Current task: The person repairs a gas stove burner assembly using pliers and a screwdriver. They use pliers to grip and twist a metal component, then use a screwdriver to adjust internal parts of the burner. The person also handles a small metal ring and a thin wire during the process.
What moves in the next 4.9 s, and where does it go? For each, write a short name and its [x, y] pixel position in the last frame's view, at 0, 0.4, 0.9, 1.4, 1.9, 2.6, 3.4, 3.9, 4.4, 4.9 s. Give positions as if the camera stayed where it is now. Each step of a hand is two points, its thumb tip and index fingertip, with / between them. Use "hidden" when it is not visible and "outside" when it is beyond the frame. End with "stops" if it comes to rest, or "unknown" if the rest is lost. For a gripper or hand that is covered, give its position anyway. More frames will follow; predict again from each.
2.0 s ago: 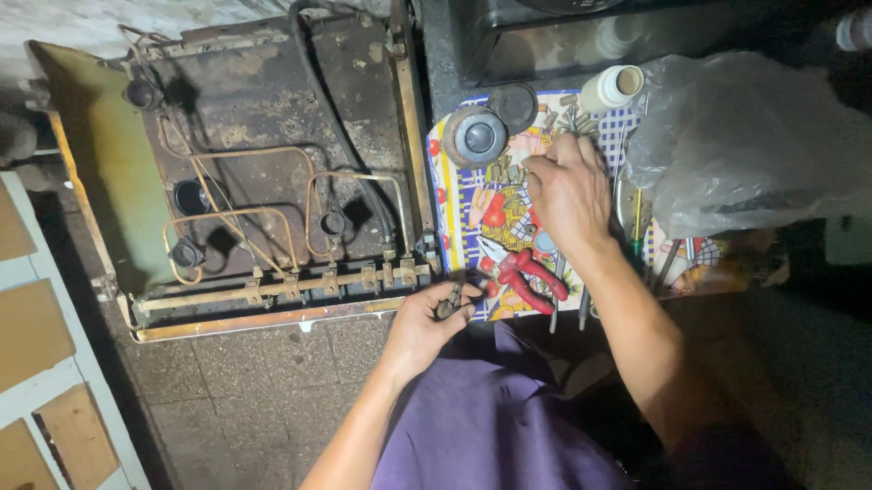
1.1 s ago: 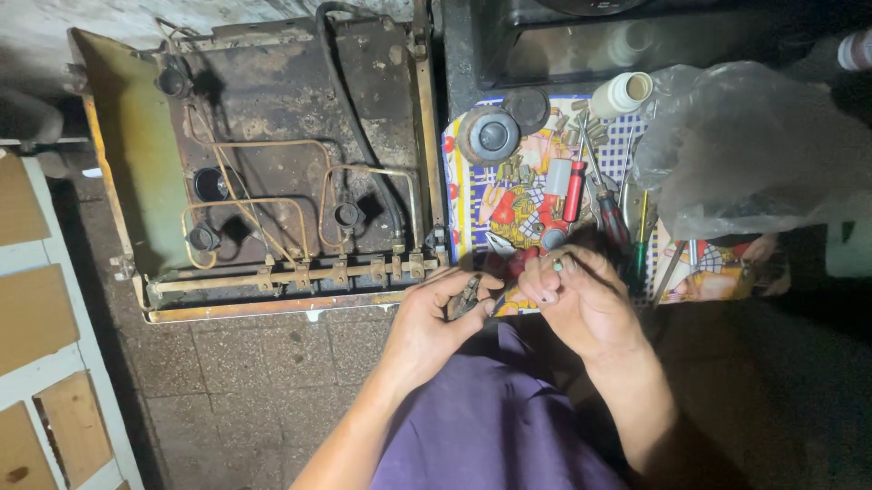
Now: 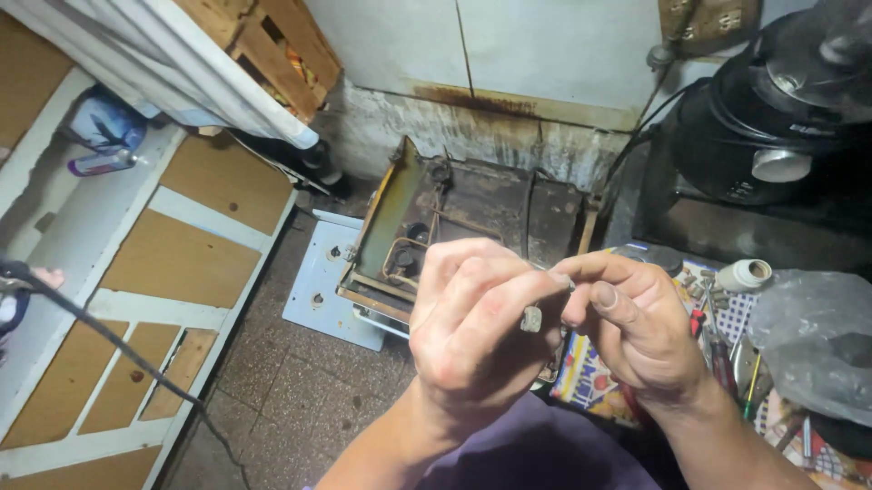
metal burner cup with copper tube: [531, 320] [501, 341] [544, 375] outside hidden hidden hidden [585, 399] [555, 400] [547, 382]
small brass gas nozzle: [570, 283] [550, 278] [606, 303] hidden hidden hidden hidden hidden [573, 405] [565, 400]
left hand: [559, 313]/[555, 277] [535, 278]/[531, 283] [587, 308]/[586, 309] unknown
right hand: [596, 293]/[559, 271] [624, 300]/[588, 288] [654, 317]/[620, 291] [609, 295]/[586, 280] [609, 258]/[593, 245] [622, 257]/[601, 250] [605, 294]/[593, 265] [576, 417]/[571, 408] [571, 411]/[566, 422] [569, 406]/[566, 403]

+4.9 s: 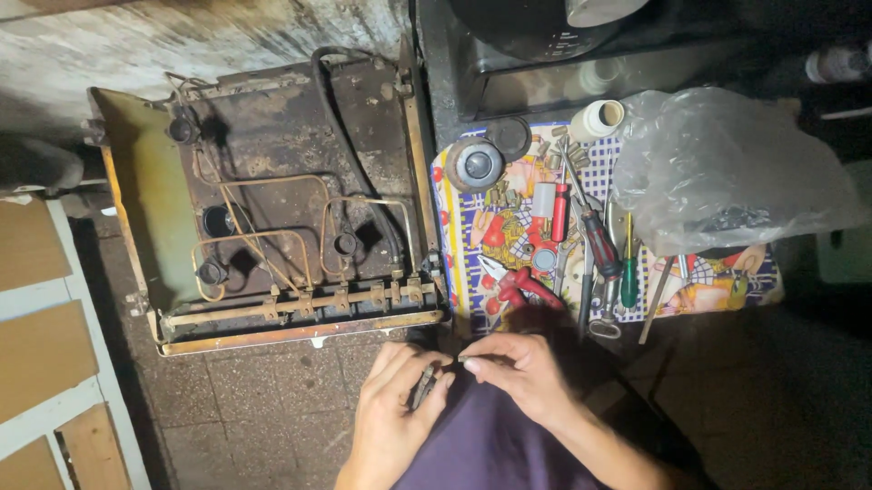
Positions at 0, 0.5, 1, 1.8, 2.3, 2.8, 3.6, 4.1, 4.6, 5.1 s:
metal burner cup with copper tube: [422, 387] [415, 397] [403, 430] [386, 477] [396, 426] [393, 416] [358, 412] [356, 418] [363, 419] [367, 428]
small brass gas nozzle: [459, 359] [465, 378] [470, 393] [434, 439] [427, 412] [426, 402] [396, 411] [395, 418] [400, 411] [405, 419]
thin wire needle with brass handle: hidden hidden hidden hidden hidden hidden hidden [435, 424] [431, 418] [455, 406]
left hand: [452, 376]/[447, 363] [451, 384]/[449, 379] [448, 421]/[438, 405] [431, 472]/[425, 457] [422, 416]/[424, 416] [424, 407]/[421, 404] [391, 417]/[389, 409] [392, 420]/[387, 413] [400, 415]/[396, 412] [404, 420]/[401, 419]
right hand: [465, 365]/[461, 360] [476, 385]/[473, 368] [473, 401]/[473, 391] [456, 429]/[452, 410] [500, 344]/[495, 331] [546, 231]/[556, 215] [501, 382]/[498, 376] [456, 429]/[445, 422] [460, 422]/[437, 410] [462, 421]/[460, 404]

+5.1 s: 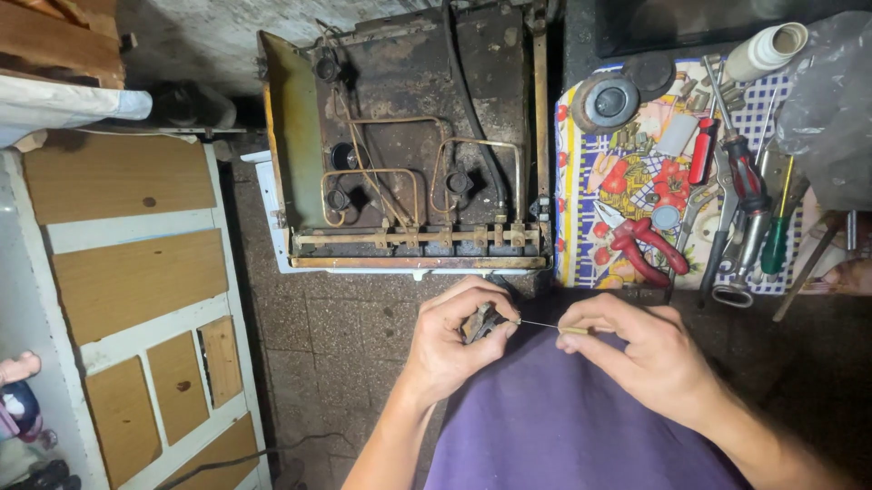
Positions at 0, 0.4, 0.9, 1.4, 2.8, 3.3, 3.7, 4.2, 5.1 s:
metal burner cup with copper tube: [480, 323] [482, 323] [470, 331] [490, 390] [464, 347] [334, 314] [279, 283] [300, 339] [297, 349]
small brass gas nozzle: [516, 321] [520, 321] [507, 327] [538, 380] [515, 330] [420, 371] [280, 370] [306, 336] hidden
thin wire needle with brass handle: [560, 328] [565, 325] [620, 313] [688, 279] hidden hidden hidden hidden hidden
left hand: [515, 323]/[513, 319] [518, 325]/[516, 321] [503, 331]/[503, 328] [539, 381]/[535, 379] [508, 343]/[500, 336] [294, 288]/[351, 293] [229, 257]/[267, 253] [261, 310]/[299, 309] [259, 329]/[308, 330]
right hand: [566, 343]/[565, 327] [568, 333]/[574, 324] [632, 311]/[634, 310] [694, 278]/[694, 281] [527, 332]/[518, 317] [423, 374]/[427, 373] [291, 396]/[284, 371] [313, 343]/[311, 333] [312, 344]/[329, 348]

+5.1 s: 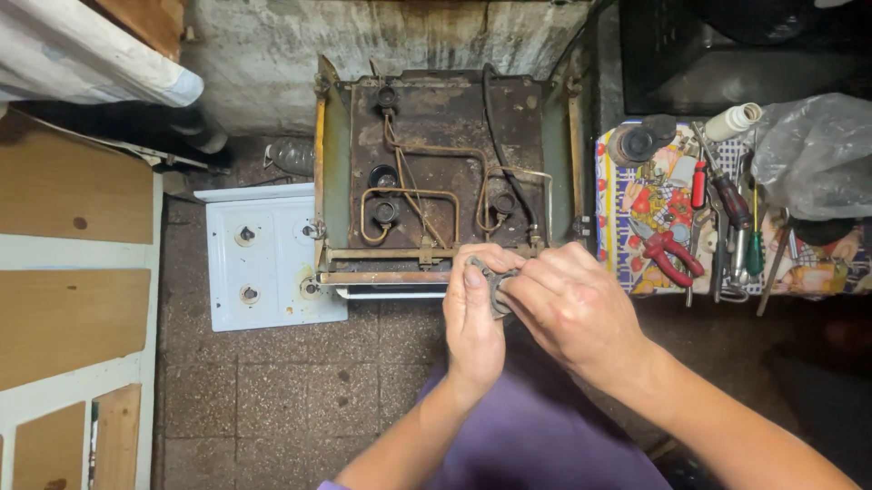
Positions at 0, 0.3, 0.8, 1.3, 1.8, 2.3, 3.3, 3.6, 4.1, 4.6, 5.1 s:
metal burner cup with copper tube: [500, 290] [509, 290] [559, 284] [559, 277] [468, 206] [431, 97] [543, 401] [532, 401] [527, 405] [526, 401] [521, 396]
red-handled pliers: [658, 244] [658, 244] [658, 244] [658, 244] [654, 248] [693, 251] [588, 385] [576, 389] [566, 396] [568, 401] [558, 399]
left hand: [464, 268]/[504, 274] [476, 272]/[512, 276] [539, 279]/[563, 274] [544, 252]/[563, 257] [443, 172]/[471, 185] [412, 37]/[448, 78] [546, 343]/[574, 387] [530, 338]/[558, 392] [528, 344]/[545, 392] [524, 340]/[545, 392] [511, 336]/[537, 387]
right hand: [502, 290]/[514, 297] [506, 290]/[523, 297] [544, 286]/[552, 297] [561, 312]/[560, 278] [649, 272]/[663, 230] [698, 268]/[685, 251] [617, 417]/[570, 378] [601, 414]/[558, 373] [575, 428]/[558, 376] [571, 428]/[557, 380] [547, 423]/[557, 383]

